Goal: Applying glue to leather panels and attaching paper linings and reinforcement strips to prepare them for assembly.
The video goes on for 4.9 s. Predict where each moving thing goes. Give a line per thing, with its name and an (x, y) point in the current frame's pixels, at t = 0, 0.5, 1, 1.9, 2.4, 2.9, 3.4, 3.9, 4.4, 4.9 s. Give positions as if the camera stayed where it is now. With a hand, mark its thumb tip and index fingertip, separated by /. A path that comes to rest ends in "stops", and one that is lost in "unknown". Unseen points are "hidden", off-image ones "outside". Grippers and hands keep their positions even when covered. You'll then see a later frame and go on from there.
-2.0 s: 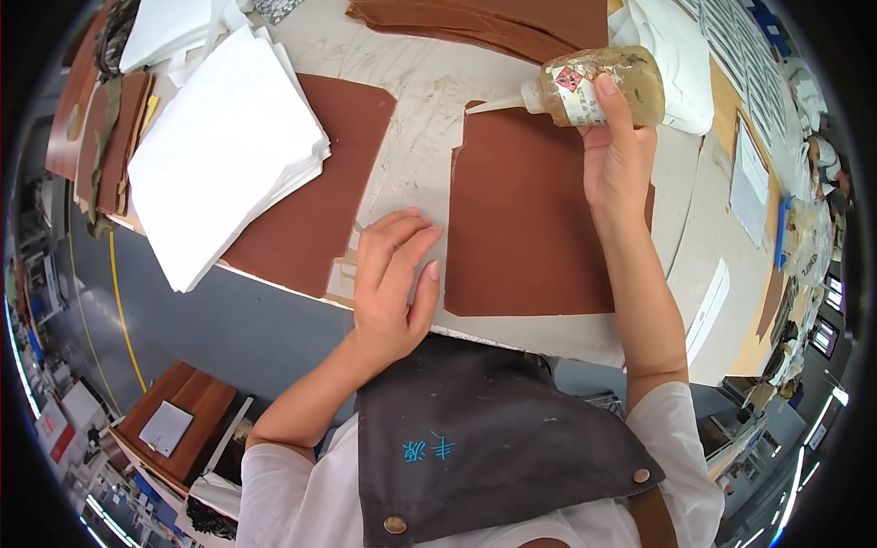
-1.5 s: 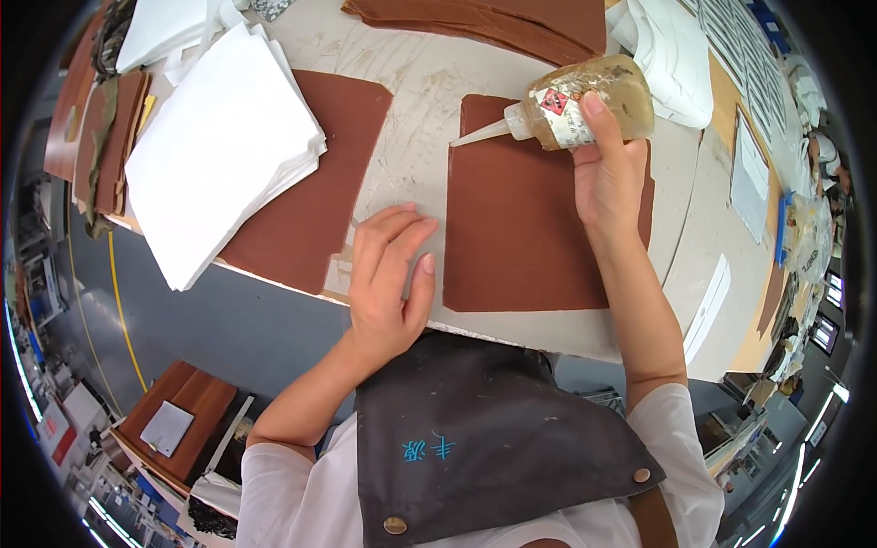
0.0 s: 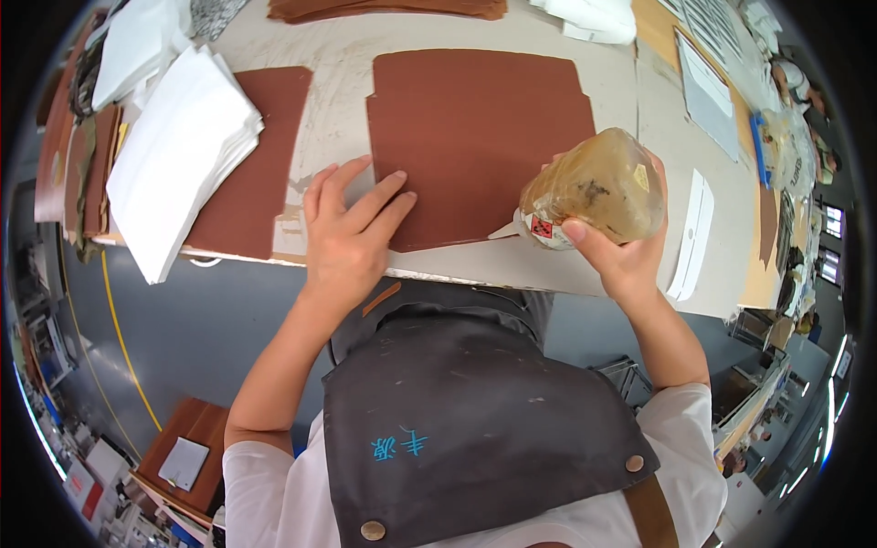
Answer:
glue bottle with nozzle: (592, 192) (667, 208) (684, 114) outside (594, 14) (653, 45) (666, 76) (670, 104) (669, 139) (669, 179)
left hand: (375, 216)/(401, 196) (364, 212)/(388, 196) (394, 202)/(404, 173) unknown
right hand: (556, 228)/(603, 145) (636, 229)/(684, 175) (724, 116)/(689, 88) (435, 19)/outside (567, 21)/outside (635, 45)/(642, 34) (656, 75)/(659, 60) (664, 101)/(663, 87) (663, 137)/(660, 119) (678, 171)/(663, 155)

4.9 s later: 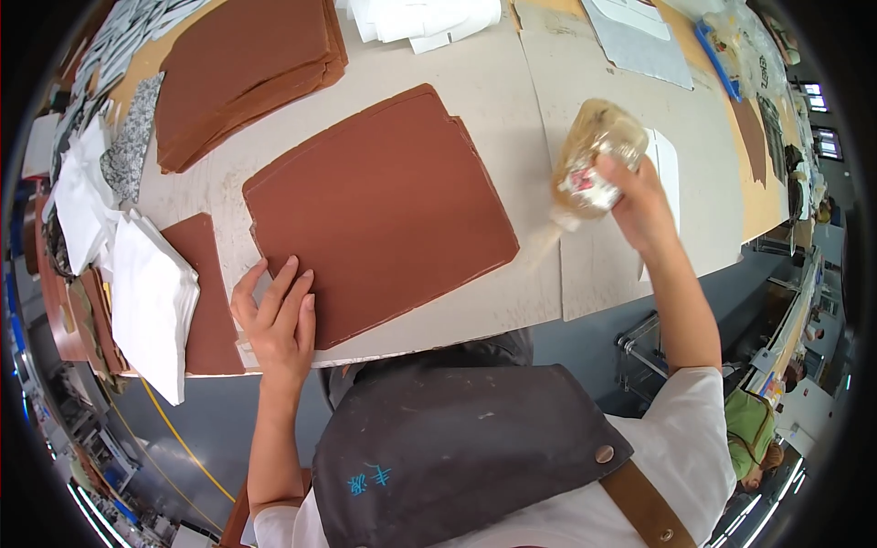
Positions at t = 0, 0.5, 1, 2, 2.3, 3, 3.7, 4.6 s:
glue bottle with nozzle: (595, 162) (508, 53) (501, 47) stops
white paper lining sheet: (151, 301) (151, 301) (151, 301) (156, 309) (157, 310) (133, 319) (281, 262) (364, 202)
right hand: (601, 149)/(588, 128) (532, 73)/(505, 21) (213, 255)/(192, 242) (161, 235)/(171, 218) (164, 225)/(157, 213) (159, 227)/(160, 226) (367, 195)/(352, 175) (477, 157)/(469, 137)

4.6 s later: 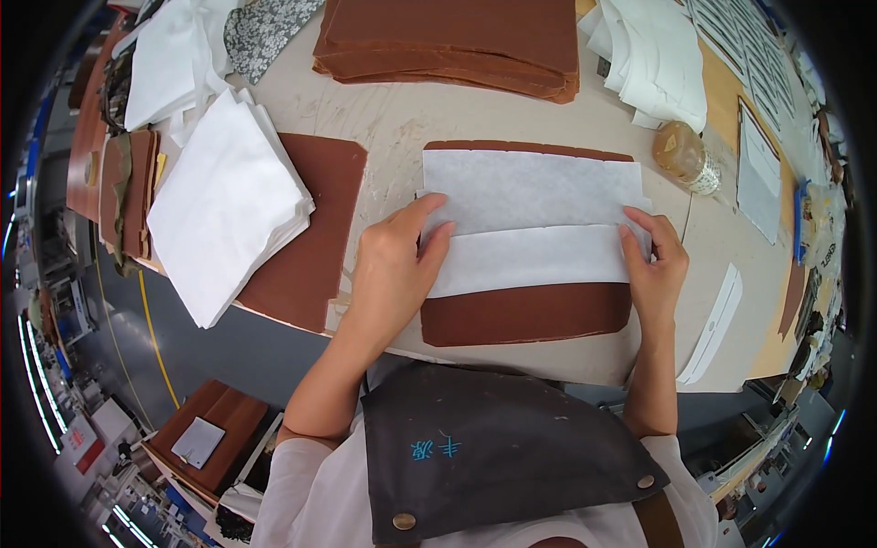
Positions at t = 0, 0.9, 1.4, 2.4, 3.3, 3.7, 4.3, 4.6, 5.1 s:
white paper lining sheet: (532, 222) (530, 223) (532, 226) (527, 224) (530, 224) (533, 218) (528, 239) (529, 232) (536, 243)
left hand: (444, 229)/(437, 205) (431, 231)/(428, 203) (438, 240)/(430, 210) (417, 186)/(424, 168) (415, 185)/(420, 162) (501, 269)/(497, 226) (426, 340)/(447, 332) (471, 334)/(513, 325) (425, 231)/(456, 205)
right hand: (625, 231)/(629, 212) (630, 228)/(631, 218) (642, 224)/(640, 214) (633, 228)/(634, 215) (650, 221)/(641, 201) (555, 267)/(566, 241) (603, 339)/(598, 322) (572, 347)/(552, 336) (622, 264)/(608, 247)

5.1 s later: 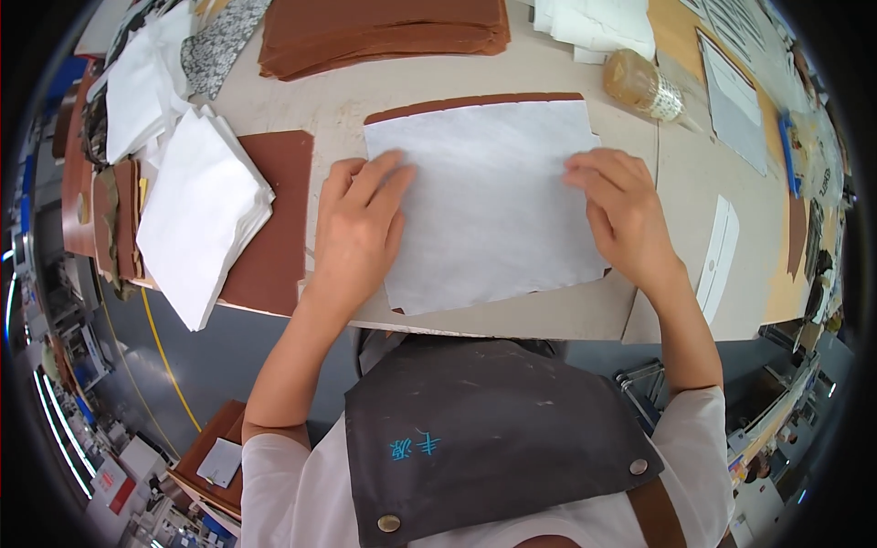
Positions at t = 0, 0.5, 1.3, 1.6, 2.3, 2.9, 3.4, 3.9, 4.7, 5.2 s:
white slotted reinforcement strip: (718, 258) (718, 258) (718, 258) (701, 258) (686, 247) (501, 165) (490, 158) stops
left hand: (383, 205)/(407, 173) (394, 195)/(388, 152) (596, 257)/(629, 251) (653, 291)/(672, 294) (659, 194)/(647, 124) (399, 162)/(389, 166) (391, 158)/(375, 160) (393, 159)/(376, 162) (407, 201)/(410, 154) (449, 244)/(435, 171)
right hand: (594, 206)/(574, 189) (565, 157)/(569, 118) (683, 261)/(695, 239) (675, 327)/(700, 299) (715, 315)/(725, 314) (583, 143)/(590, 152) (566, 130)/(586, 143) (564, 131)/(583, 140) (558, 174)/(544, 139) (537, 202)/(543, 140)

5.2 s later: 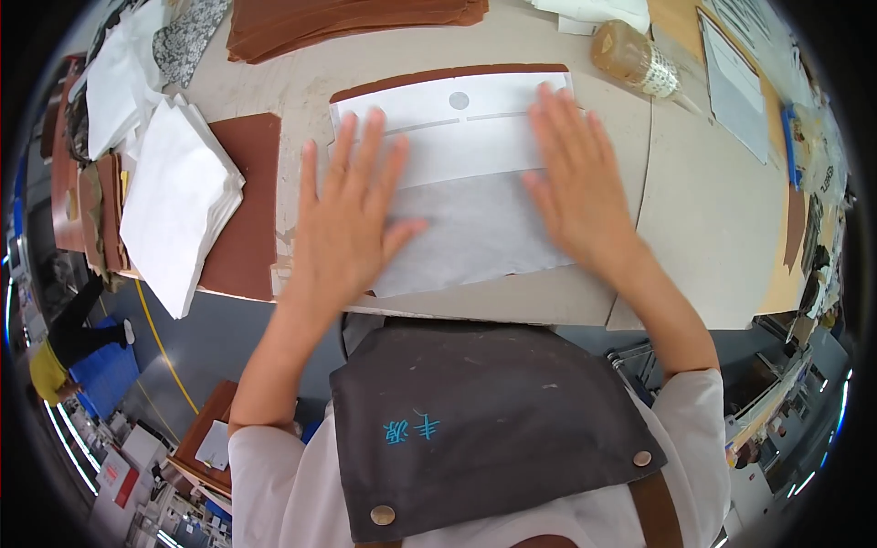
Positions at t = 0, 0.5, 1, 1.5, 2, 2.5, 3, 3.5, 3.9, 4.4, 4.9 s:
brown leather panel: (449, 73) (449, 73) (449, 73) (452, 74) (635, 57) (752, 63) (738, 54) (773, 76) (773, 76) (773, 76) hidden
white paper lining sheet: (466, 219) (466, 219) (466, 219) (472, 216) (596, 246) (733, 127) (719, 110) (752, 133) stops
white slotted reinforcement strip: (460, 130) (460, 130) (460, 130) (456, 125) (602, 124) (739, 84) (727, 72) (748, 87) stops
white slotted reinforcement strip: hidden hidden hidden hidden hidden hidden hidden hidden outside hidden (605, 206)
white slotted reinforcement strip: hidden hidden hidden hidden hidden hidden hidden hidden outside outside (663, 234)
white slotted reinforcement strip: hidden hidden hidden hidden hidden hidden hidden hidden outside hidden (719, 264)
left hand: (426, 225)/(409, 147) (389, 235)/(368, 165) (375, 128)/(366, 74) (360, 122)/(346, 101) (402, 200)/(411, 183) (701, 71)/(702, 72) (693, 63)/(692, 62) outside outside outside (542, 266)/(570, 259)
right hand: (521, 179)/(528, 114) (565, 199)/(584, 135) (536, 137)/(540, 89) (546, 86)/(572, 41) (657, 184)/(689, 125) (756, 128)/(770, 121) (750, 118)/(764, 112) outside outside (758, 38)/(730, 16) (670, 303)/(665, 284)

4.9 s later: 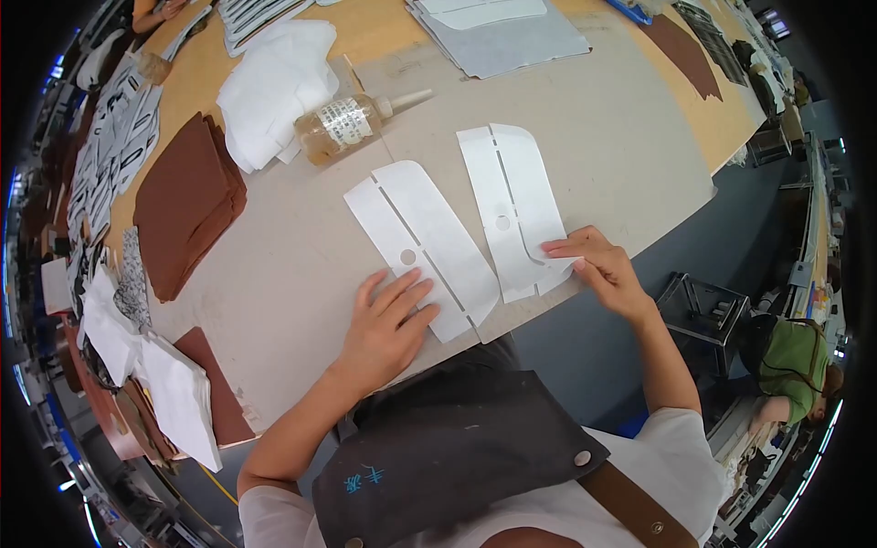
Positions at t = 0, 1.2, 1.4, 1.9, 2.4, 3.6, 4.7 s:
glue bottle with nozzle: (343, 127) (343, 127) (343, 127) (343, 127) (333, 122) (434, 98) (457, 172)
white slotted reinforcement strip: (511, 212) (504, 215) (504, 215) (503, 220) (472, 241) stops
white slotted reinforcement strip: (518, 208) (580, 190) (534, 150) stops
left hand: (413, 326)/(428, 306) (474, 299)/(458, 229) (467, 305)/(458, 235) (474, 229)/(460, 170) (424, 246)/(420, 213) unknown
right hand: (575, 262)/(553, 250) (630, 231)/(605, 216) (559, 214)/(534, 187) (486, 214)/(476, 162) (352, 141)/(329, 99) (421, 100)/(430, 79) (448, 181)/(453, 151)

